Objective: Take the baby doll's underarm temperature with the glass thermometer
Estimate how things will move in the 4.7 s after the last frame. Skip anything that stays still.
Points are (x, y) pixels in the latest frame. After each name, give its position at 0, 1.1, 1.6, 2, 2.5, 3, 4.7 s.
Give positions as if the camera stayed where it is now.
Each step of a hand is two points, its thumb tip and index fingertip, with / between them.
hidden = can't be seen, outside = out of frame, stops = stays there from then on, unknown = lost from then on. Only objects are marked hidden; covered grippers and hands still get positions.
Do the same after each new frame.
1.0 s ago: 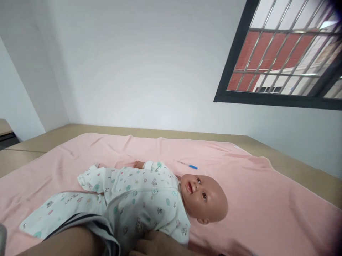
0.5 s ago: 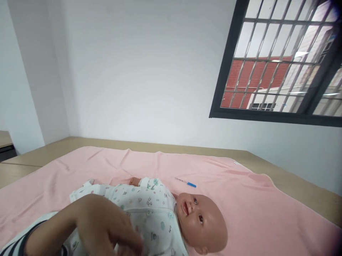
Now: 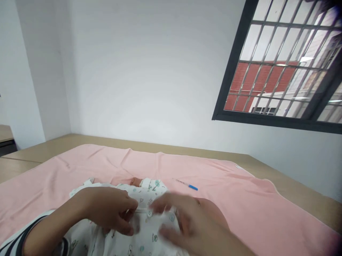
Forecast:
glass thermometer with blue end: (188, 185) (189, 165) (192, 164) (197, 163) (206, 160) (170, 168) hidden
white patterned baby shirt: (140, 228) (140, 228) (140, 228) (140, 228) (140, 228) (146, 223) (142, 230)
left hand: (127, 231)/(119, 222) (149, 190)/(141, 194) (148, 191)/(140, 194) (148, 191)/(140, 194) (150, 192)/(140, 196) (166, 215)/(169, 217) (143, 207)/(140, 213)
right hand: (163, 250)/(154, 230) (197, 165)/(194, 164) unknown

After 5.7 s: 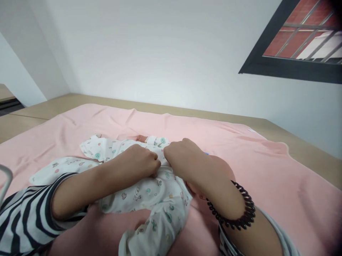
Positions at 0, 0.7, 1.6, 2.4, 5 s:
glass thermometer with blue end: (206, 154) (206, 154) hidden hidden (193, 142)
white patterned baby shirt: (150, 188) (150, 188) (150, 188) (145, 185) (146, 199)
left hand: (152, 166)/(146, 171) (144, 163)/(145, 173) (146, 164)/(148, 171) (130, 166)/(129, 170) (163, 164)/(158, 160)
right hand: (180, 158)/(178, 170) (176, 159)/(172, 168) (186, 171)/(189, 178) (199, 175)/(195, 165) (197, 143)/(200, 144)

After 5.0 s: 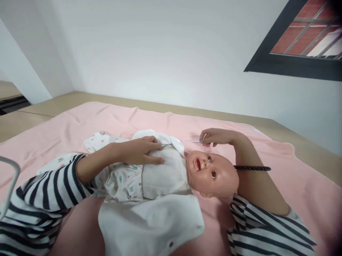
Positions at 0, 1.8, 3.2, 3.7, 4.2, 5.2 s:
glass thermometer with blue end: (196, 141) (165, 145) hidden hidden hidden hidden
white patterned baby shirt: (149, 196) (149, 197) (146, 188) (146, 187) (147, 186) (148, 177)
left hand: (165, 161)/(161, 157) (163, 148)/(159, 144) (112, 156)/(116, 161) unknown
right hand: (199, 142)/(202, 143) (183, 155)/(178, 153) (224, 192)/(200, 188) unknown

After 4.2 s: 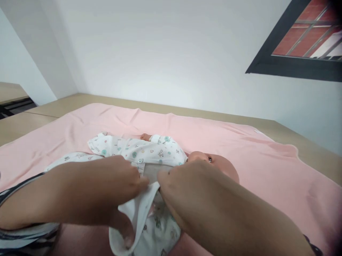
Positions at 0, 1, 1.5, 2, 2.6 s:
white patterned baby shirt: (149, 186) (150, 177) stops
left hand: (134, 231)/(135, 201) (155, 133)/(156, 130) (158, 141)/(161, 145) stops
right hand: (164, 189)/(178, 201) (189, 134)/(180, 136) (191, 139)/(173, 153) (192, 148)/(177, 167) (190, 147)/(181, 177)

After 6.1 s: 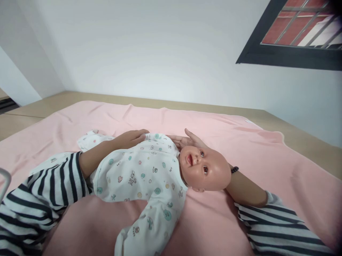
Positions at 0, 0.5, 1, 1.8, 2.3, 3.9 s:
right hand: (185, 130)/(168, 147) (187, 127)/(171, 156) (185, 130)/(168, 145) (185, 130)/(165, 154) (183, 134)/(168, 157) (181, 136)/(167, 158)

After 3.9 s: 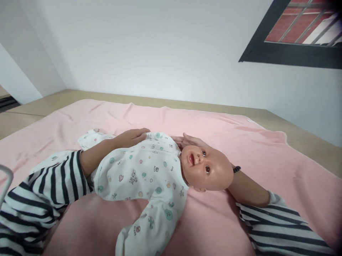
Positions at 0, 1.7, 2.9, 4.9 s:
white patterned baby shirt: (145, 171) (145, 171) (149, 173) (140, 191)
left hand: (148, 134)/(152, 135) (148, 134)/(152, 135) (156, 193)/(168, 186) (155, 149)/(161, 150)
right hand: (182, 135)/(168, 157) (194, 146)/(173, 138) (190, 144)/(170, 138) unknown

